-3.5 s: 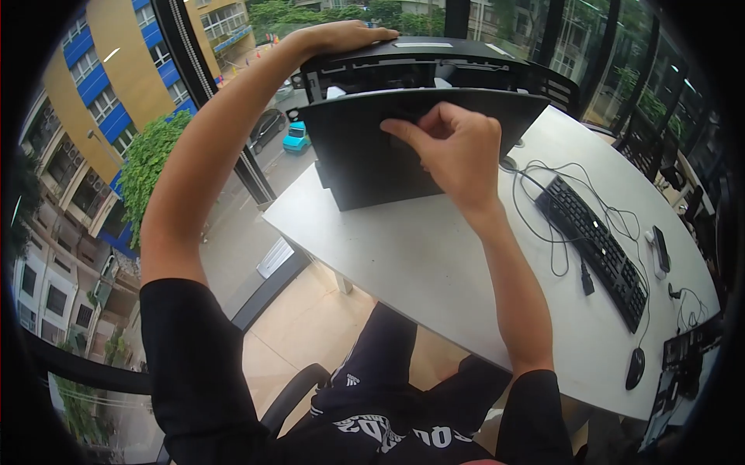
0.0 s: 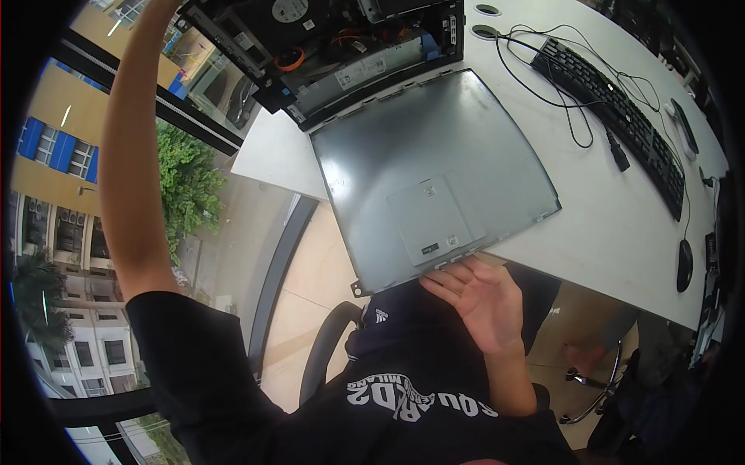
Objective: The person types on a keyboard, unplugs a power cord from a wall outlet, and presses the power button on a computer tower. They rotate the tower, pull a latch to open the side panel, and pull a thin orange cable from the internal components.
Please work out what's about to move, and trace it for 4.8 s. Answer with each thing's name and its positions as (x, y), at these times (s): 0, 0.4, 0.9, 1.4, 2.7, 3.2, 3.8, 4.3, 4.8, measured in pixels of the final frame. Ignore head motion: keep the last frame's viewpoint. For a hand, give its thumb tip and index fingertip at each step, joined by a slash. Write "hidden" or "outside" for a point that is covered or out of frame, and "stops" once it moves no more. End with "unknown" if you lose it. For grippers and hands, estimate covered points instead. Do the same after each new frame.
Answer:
computer side panel: (426, 177) (435, 174) (447, 177) stops
thin orange cable: (290, 65) (290, 65) (301, 53) (313, 64) (496, 41) (485, 86) (486, 93) (487, 108) (494, 105)
left hand: outside (296, 91)/(288, 81) (317, 54)/(298, 61) (311, 74)/(302, 83) (464, 57)/(486, 44) (446, 87)/(473, 82) (455, 88)/(483, 82) (457, 98)/(483, 95) (467, 102)/(487, 96)
right hand: (481, 269)/(442, 246) (479, 269)/(449, 253) (495, 252)/(481, 248) (490, 252)/(477, 248) (543, 93)/(547, 61) (521, 103)/(524, 70) (522, 116)/(524, 111) (512, 125)/(508, 116) (518, 116)/(514, 106)

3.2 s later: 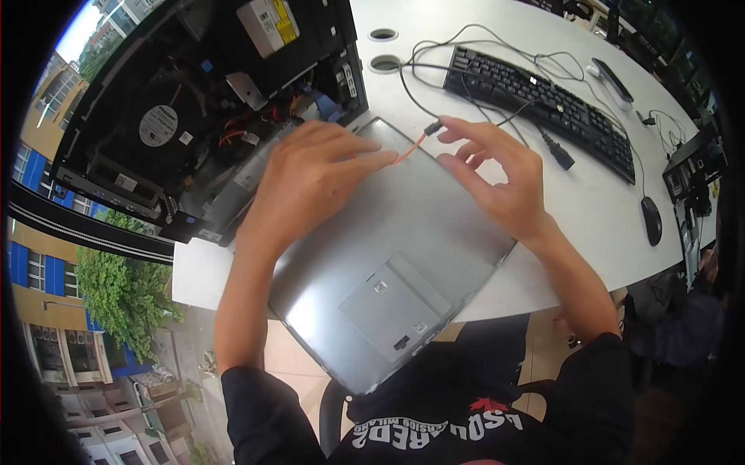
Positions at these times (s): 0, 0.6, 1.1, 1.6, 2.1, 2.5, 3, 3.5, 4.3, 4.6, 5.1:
thin orange cable: (403, 156) (406, 162) (410, 180) (418, 173) (405, 156) (402, 150) (407, 137) (408, 135) (404, 149) (406, 155) (408, 172)
left hand: (358, 166)/(387, 154) (368, 162)/(399, 147) (373, 174)/(403, 163) (386, 177)/(408, 164) (368, 160)/(388, 144) (359, 152)/(376, 135) (350, 141)/(367, 124) (344, 144)/(364, 131) (350, 153)/(370, 140) (360, 156)/(372, 146) (383, 182)/(397, 163)
right hand: (448, 160)/(446, 122) (452, 174)/(454, 170) (444, 189)/(437, 183) (448, 177)/(442, 170) (457, 166)/(448, 156) (459, 159)/(452, 149) (475, 142)/(470, 129) (475, 137)/(473, 124) (458, 167)/(454, 157) (455, 165)/(455, 160) (445, 179)/(446, 174)

